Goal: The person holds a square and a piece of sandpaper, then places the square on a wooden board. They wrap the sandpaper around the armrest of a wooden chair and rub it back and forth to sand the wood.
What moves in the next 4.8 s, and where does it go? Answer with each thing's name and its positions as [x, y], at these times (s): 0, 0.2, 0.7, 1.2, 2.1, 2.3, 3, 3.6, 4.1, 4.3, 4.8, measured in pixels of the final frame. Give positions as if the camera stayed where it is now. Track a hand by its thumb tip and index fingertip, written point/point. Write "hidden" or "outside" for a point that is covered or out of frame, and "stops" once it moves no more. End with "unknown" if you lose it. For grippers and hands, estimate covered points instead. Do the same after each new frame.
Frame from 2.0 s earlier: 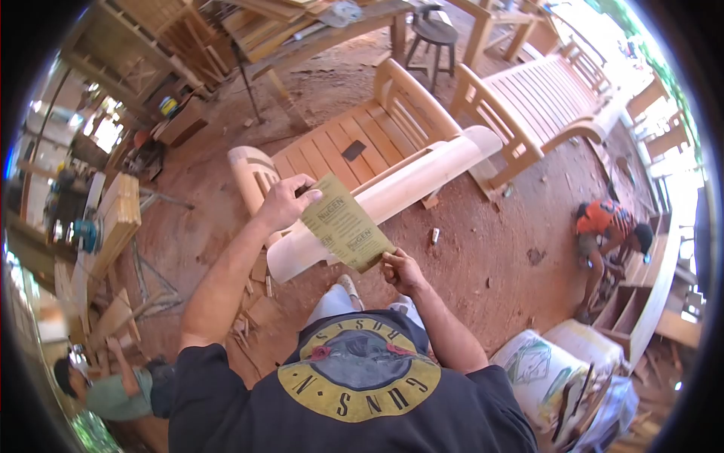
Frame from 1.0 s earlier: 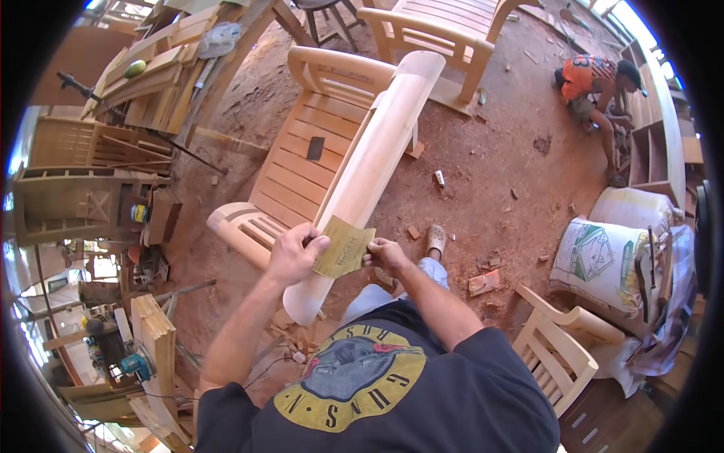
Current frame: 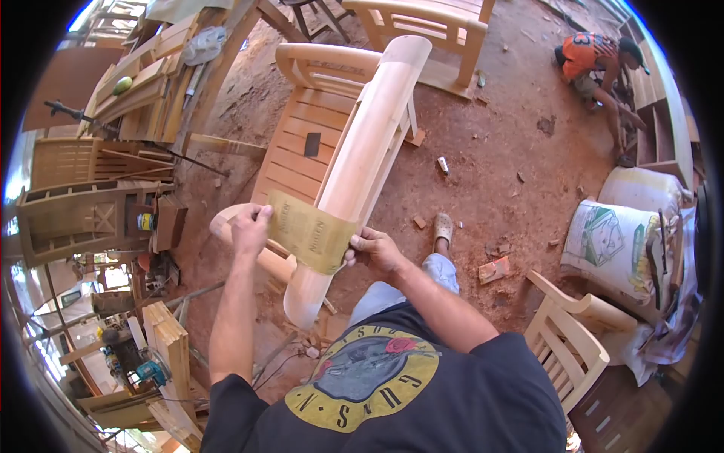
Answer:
yellow-green sandpaper sheet: [309, 232] [335, 239] [318, 229] [316, 224] [348, 225] [318, 214] [325, 209] [354, 219] [335, 210] [341, 213] [353, 208]
left hand: [277, 209]/[274, 215] [298, 220]/[294, 226] [281, 206]/[276, 212] [283, 203]/[280, 209] [310, 207]/[306, 209] [281, 197]/[279, 201] [286, 190]/[283, 195] [321, 202]/[314, 203] [293, 191]/[289, 194] [299, 193]/[294, 197] [315, 191]/[309, 194]
right hand: [354, 235]/[348, 238] [363, 232]/[357, 235] [360, 229]/[355, 232] [363, 227]/[357, 229] [374, 225]/[368, 227] [368, 219]/[361, 220] [372, 218]/[368, 219] [374, 218]/[370, 219] [371, 216]/[367, 218] [374, 214]/[369, 215] [379, 213]/[374, 214]

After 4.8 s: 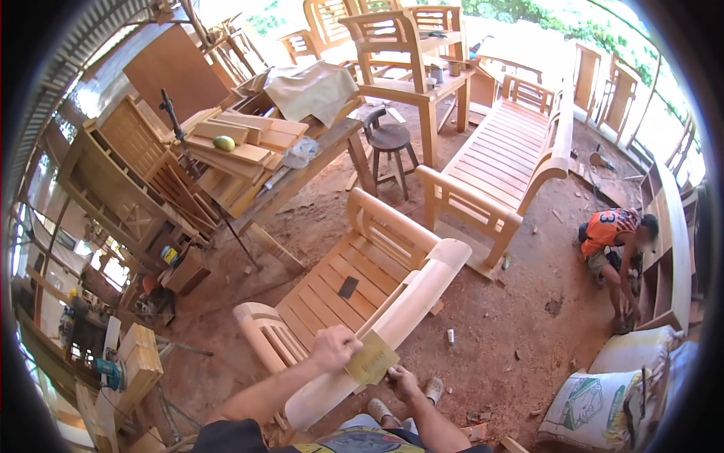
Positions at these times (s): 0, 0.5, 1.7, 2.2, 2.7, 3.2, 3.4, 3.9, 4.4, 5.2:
yellow-green sandpaper sheet: [372, 359] [359, 344] [356, 337] [372, 347] [384, 352] [366, 335] [379, 350] [370, 352] [350, 347] [345, 354]
left hand: [354, 340]/[348, 340] [337, 320]/[332, 321] [333, 312]/[326, 313] [355, 325]/[348, 323] [370, 331]/[366, 331] [350, 308]/[346, 310] [365, 325]/[359, 325] [355, 325]/[348, 327] [328, 317]/[321, 318] [325, 326]/[318, 328]
right hand: [389, 367]/[384, 367] [388, 362]/[383, 361] [390, 357]/[384, 356] [394, 360]/[390, 359] [396, 359]/[391, 361] [394, 352]/[390, 355] [395, 356]/[391, 357] [390, 364]/[385, 365] [385, 364]/[379, 366] [377, 371]/[371, 372]

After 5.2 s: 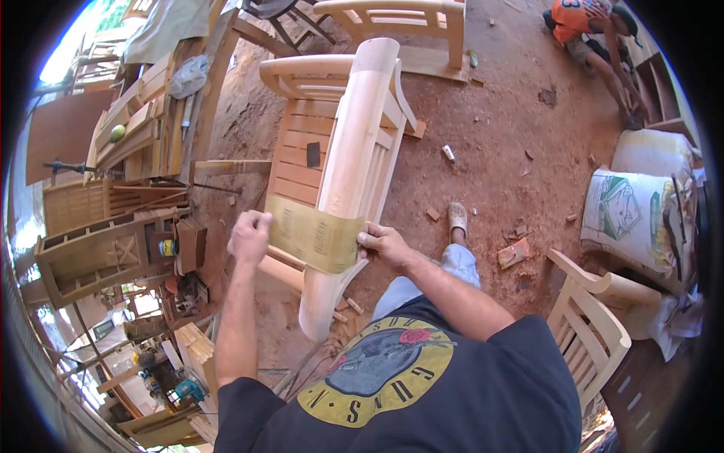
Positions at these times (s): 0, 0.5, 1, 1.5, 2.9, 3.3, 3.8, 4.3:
yellow-green sandpaper sheet: [315, 234] [342, 247] [338, 249] [310, 244] [344, 256] [343, 252] [313, 235] [320, 231]
left hand: [277, 218]/[272, 224] [299, 235]/[295, 238] [292, 235]/[288, 239] [270, 229]/[267, 233] [300, 248]/[293, 251] [299, 244]/[293, 247] [271, 221]/[268, 224] [278, 221]/[272, 224]
right hand: [362, 235]/[357, 239] [375, 234]/[372, 240] [374, 238]/[371, 242] [360, 242]/[357, 247] [372, 243]/[369, 246] [377, 240]/[374, 245] [364, 232]/[361, 237] [370, 225]/[367, 229]

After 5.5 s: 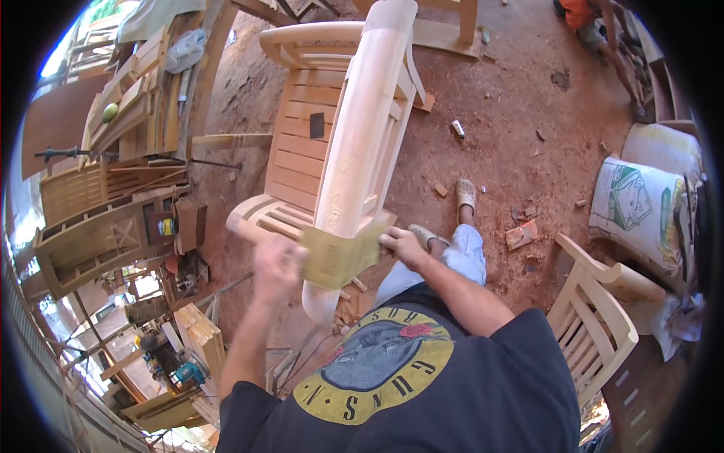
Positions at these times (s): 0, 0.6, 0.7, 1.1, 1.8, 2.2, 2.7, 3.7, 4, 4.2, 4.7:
yellow-green sandpaper sheet: [339, 255] [309, 256] [322, 256] [317, 251] [309, 236] [318, 230] [356, 224] [320, 195] [350, 190] [341, 182] [378, 172]
left hand: [296, 247]/[288, 249] [267, 241]/[262, 247] [284, 248]/[278, 252] [276, 242]/[269, 247] [267, 220]/[261, 224] [276, 217]/[272, 220] [310, 214]/[303, 217] [271, 175]/[266, 182] [304, 171]/[295, 178] [290, 161]/[283, 168] [331, 149]/[322, 154]
right hand: [377, 238]/[374, 242] [363, 248]/[361, 254] [370, 243]/[368, 248] [368, 242]/[364, 244] [366, 234]/[362, 237] [371, 227]/[367, 228] [389, 214]/[387, 219] [379, 195]/[374, 198] [395, 188]/[392, 194] [391, 180]/[387, 186] [404, 169]/[400, 175]

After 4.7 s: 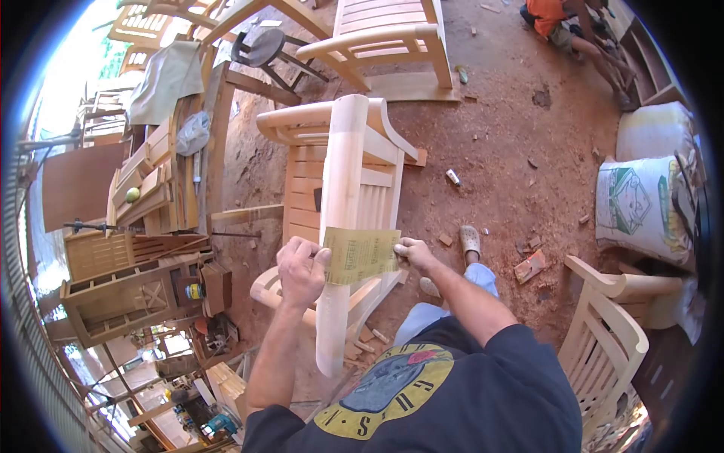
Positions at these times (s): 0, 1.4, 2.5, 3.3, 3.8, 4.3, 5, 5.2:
yellow-green sandpaper sheet: [361, 254] [319, 231] [319, 215] [321, 198] [327, 197] [357, 213] [336, 228] [330, 229]
left hand: [315, 248]/[309, 252] [276, 220]/[274, 226] [277, 206]/[273, 213] [279, 188]/[275, 194] [281, 184]/[277, 190] [316, 196]/[309, 201] [292, 213]/[286, 219] [291, 214]/[286, 221]
right hand: [389, 243]/[386, 248] [372, 225]/[369, 231] [373, 211]/[369, 215] [376, 192]/[372, 198] [375, 192]/[372, 197] [388, 208]/[384, 211] [377, 221]/[373, 225] [378, 224]/[376, 230]

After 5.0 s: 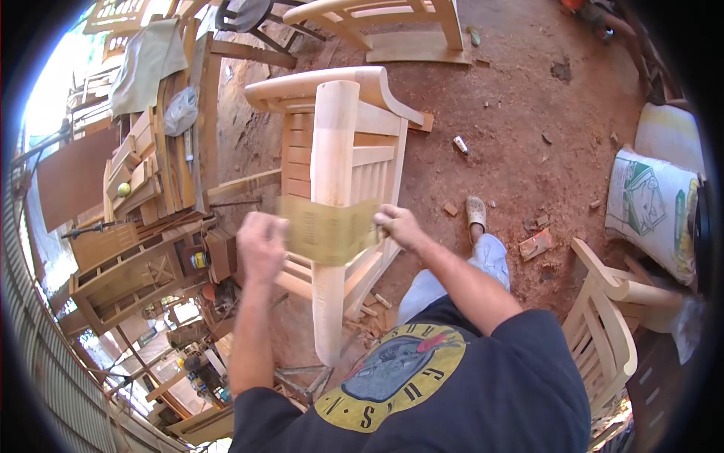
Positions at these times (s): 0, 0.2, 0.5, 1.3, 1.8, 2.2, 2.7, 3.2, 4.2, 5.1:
yellow-green sandpaper sheet: [328, 230] [322, 231] [349, 237] [348, 245] [304, 233] [301, 219] [311, 198] [347, 181] [307, 149] [328, 131]
left hand: [277, 221]/[272, 228] [276, 223]/[272, 230] [296, 231]/[290, 238] [302, 243]/[296, 249] [263, 223]/[259, 229] [258, 212]/[255, 218] [258, 189]/[256, 198] [295, 167]/[289, 176] [254, 139]/[250, 148] [271, 121]/[267, 131]
right hand: [374, 216]/[370, 218] [375, 219]/[372, 224] [381, 219]/[379, 224] [379, 225]/[377, 228] [361, 221]/[358, 225] [362, 206]/[356, 207] [365, 185]/[359, 187] [379, 170]/[374, 172] [370, 142]/[366, 148] [380, 125]/[380, 132]

